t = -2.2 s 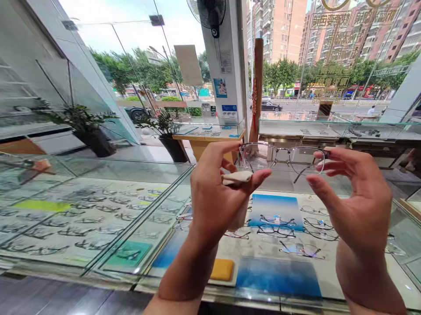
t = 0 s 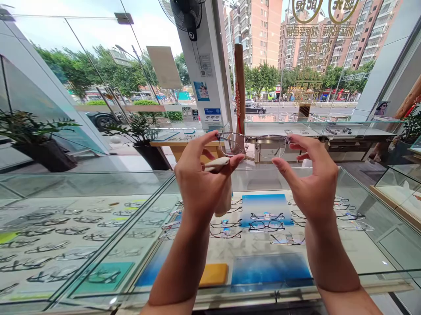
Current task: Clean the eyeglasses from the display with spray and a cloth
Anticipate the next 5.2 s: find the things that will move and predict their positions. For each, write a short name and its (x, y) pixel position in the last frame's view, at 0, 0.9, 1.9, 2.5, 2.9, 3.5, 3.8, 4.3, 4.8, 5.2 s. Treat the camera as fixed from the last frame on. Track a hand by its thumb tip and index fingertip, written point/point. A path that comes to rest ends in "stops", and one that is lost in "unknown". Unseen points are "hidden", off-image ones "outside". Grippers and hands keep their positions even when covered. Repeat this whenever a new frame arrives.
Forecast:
thin-framed eyeglasses: (253, 145) (250, 142) (259, 147) (257, 151) (253, 150) (273, 168) (288, 186) (374, 256) (401, 272) (403, 274)
beige cleaning cloth: (222, 179) (226, 175) (230, 178) (232, 184) (235, 185) (254, 237) (274, 273) outside (267, 244) (269, 242)
left hand: (244, 155)/(220, 133) (243, 151)/(211, 130) (252, 157)/(222, 132) (252, 160)/(218, 140) (240, 157)/(213, 141) (251, 158)/(263, 173) (271, 175)/(284, 196) (283, 256)/(278, 259) (272, 253)/(271, 239) (304, 285)/(288, 241)
right hand: (274, 156)/(283, 137) (279, 148)/(281, 133) (297, 139)/(292, 142) (296, 141)/(296, 143) (296, 142)/(291, 144) (264, 179)/(260, 178) (286, 207)/(284, 204) (368, 274)/(366, 272) (393, 292)/(394, 289) (392, 288)/(393, 284)

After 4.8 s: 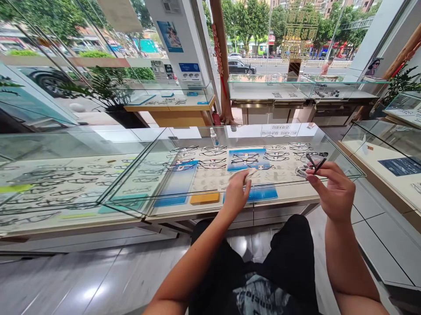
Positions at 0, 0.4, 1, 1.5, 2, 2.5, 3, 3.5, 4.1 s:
thin-framed eyeglasses: (312, 164) (315, 167) (312, 160) (256, 95) (248, 88) (249, 108) (231, 119) (237, 126) (240, 126)
beige cleaning cloth: (246, 176) (249, 179) (283, 177) (283, 181) (269, 178) stops
left hand: (249, 181)/(250, 175) (272, 201)/(264, 179) (305, 203)/(300, 178) (287, 200)/(291, 181) (221, 105)/(215, 117) (232, 107)/(228, 112) (236, 118)/(232, 114) (239, 123)/(239, 127) (241, 125)/(243, 127)
right hand: (306, 175)/(307, 173) (308, 175)/(309, 173) (304, 170)/(304, 167) (254, 111)/(253, 112) (249, 100)/(249, 100) (247, 103)/(244, 111) (237, 127)/(240, 131) (242, 129)/(241, 133) (246, 124)/(240, 121)

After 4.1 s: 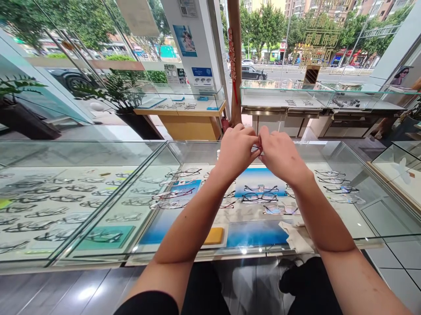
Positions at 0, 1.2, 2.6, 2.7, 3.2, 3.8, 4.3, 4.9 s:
thin-framed eyeglasses: (257, 148) (261, 178) (222, 190) (231, 190) (251, 201) (251, 204) (254, 206) (259, 214)
left hand: (258, 146)/(259, 148) (259, 168)/(262, 167) (225, 190)/(220, 192) (232, 188)/(227, 192) (252, 202)/(248, 200) (251, 208)/(247, 204) (255, 212)/(250, 206) (258, 215)/(255, 213)
right hand: (265, 147)/(257, 142) (259, 146)/(260, 135) (260, 160)/(265, 164) (265, 174)/(270, 178) (264, 209)/(267, 211) (265, 216)/(269, 216) (256, 222)/(260, 216) (261, 216)/(267, 212)

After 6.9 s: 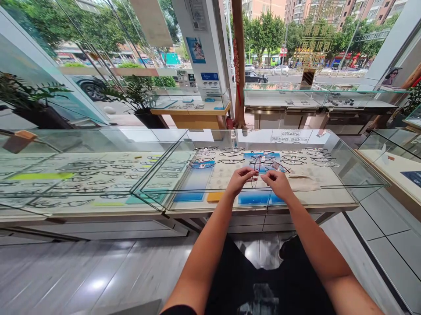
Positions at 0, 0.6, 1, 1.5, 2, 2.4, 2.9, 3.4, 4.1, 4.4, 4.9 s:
thin-framed eyeglasses: (259, 171) (259, 170) (260, 171) (262, 168) (261, 171) (278, 180) (301, 183) (300, 185) (324, 196) (316, 193) (276, 194)
small white spray bottle: (234, 138) (234, 138) (234, 138) (234, 138) (234, 138) (234, 138) (234, 138) (234, 138) (230, 137) (239, 131) (244, 190)
left hand: (255, 172)/(255, 173) (257, 174)/(255, 175) (259, 174)/(256, 175) (255, 171)/(253, 172) (250, 167)/(249, 170) (277, 181)/(274, 181) (298, 187)/(295, 187) (264, 161)/(261, 164) (235, 133)/(232, 133) (245, 129)/(242, 132) (236, 174)/(247, 193)
right hand: (259, 175)/(267, 182) (259, 172)/(267, 170) (261, 171)/(269, 169) (267, 170)/(272, 163) (271, 183)/(270, 174) (272, 192)/(270, 180) (290, 192)/(289, 183) (287, 191)/(284, 183) (316, 198)/(310, 193) (309, 195)/(301, 190) (273, 195)/(266, 201)

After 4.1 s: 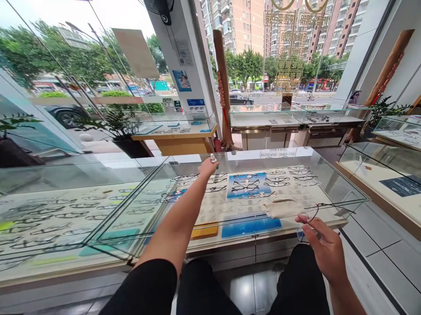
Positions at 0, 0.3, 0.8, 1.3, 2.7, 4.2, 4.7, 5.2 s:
thin-framed eyeglasses: (310, 220) (302, 218) (261, 224) (250, 238) (296, 219) (290, 220) (265, 214) (262, 216)
beige cleaning cloth: (283, 208) (283, 208) (283, 208) (283, 208) (283, 208) (260, 233) (249, 250) (252, 254)
small white spray bottle: (213, 161) (219, 159) (220, 230) (229, 237) (173, 202) (172, 211) stops
left hand: (220, 156)/(216, 157) (227, 154)/(224, 157) (213, 209)/(229, 227) (240, 221)/(237, 233) (184, 204)/(177, 199) (260, 204)/(251, 213) (251, 223)/(249, 233) (257, 237)/(249, 223)
right hand: (302, 224)/(296, 217) (295, 221)/(287, 216) (258, 226)/(251, 234) (246, 242)/(239, 249) (298, 219)/(289, 220) (288, 219)/(281, 222) (260, 218)/(253, 224) (256, 226)/(248, 229)

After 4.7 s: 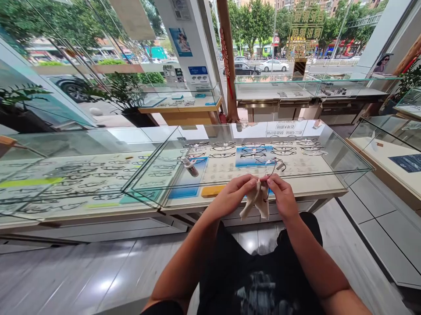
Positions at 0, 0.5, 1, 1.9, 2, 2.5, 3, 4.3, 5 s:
thin-framed eyeglasses: (272, 175) (269, 176) (265, 172) (260, 172) (261, 171) (260, 171) (259, 171) (270, 172) (267, 173)
left hand: (259, 179)/(256, 190) (263, 193)/(256, 184) (263, 195)/(260, 186) (262, 191)/(261, 184) (263, 190)/(262, 181) (253, 184)/(259, 192) (269, 189)/(262, 192) (258, 192)/(264, 191) (264, 189)/(264, 186)
right hand: (267, 178)/(260, 183) (263, 183)/(256, 186) (261, 182)/(251, 182) (259, 181)/(250, 180) (259, 179)/(251, 178) (262, 183)/(252, 179) (261, 184)/(250, 179) (265, 180)/(257, 181) (261, 182)/(254, 184)

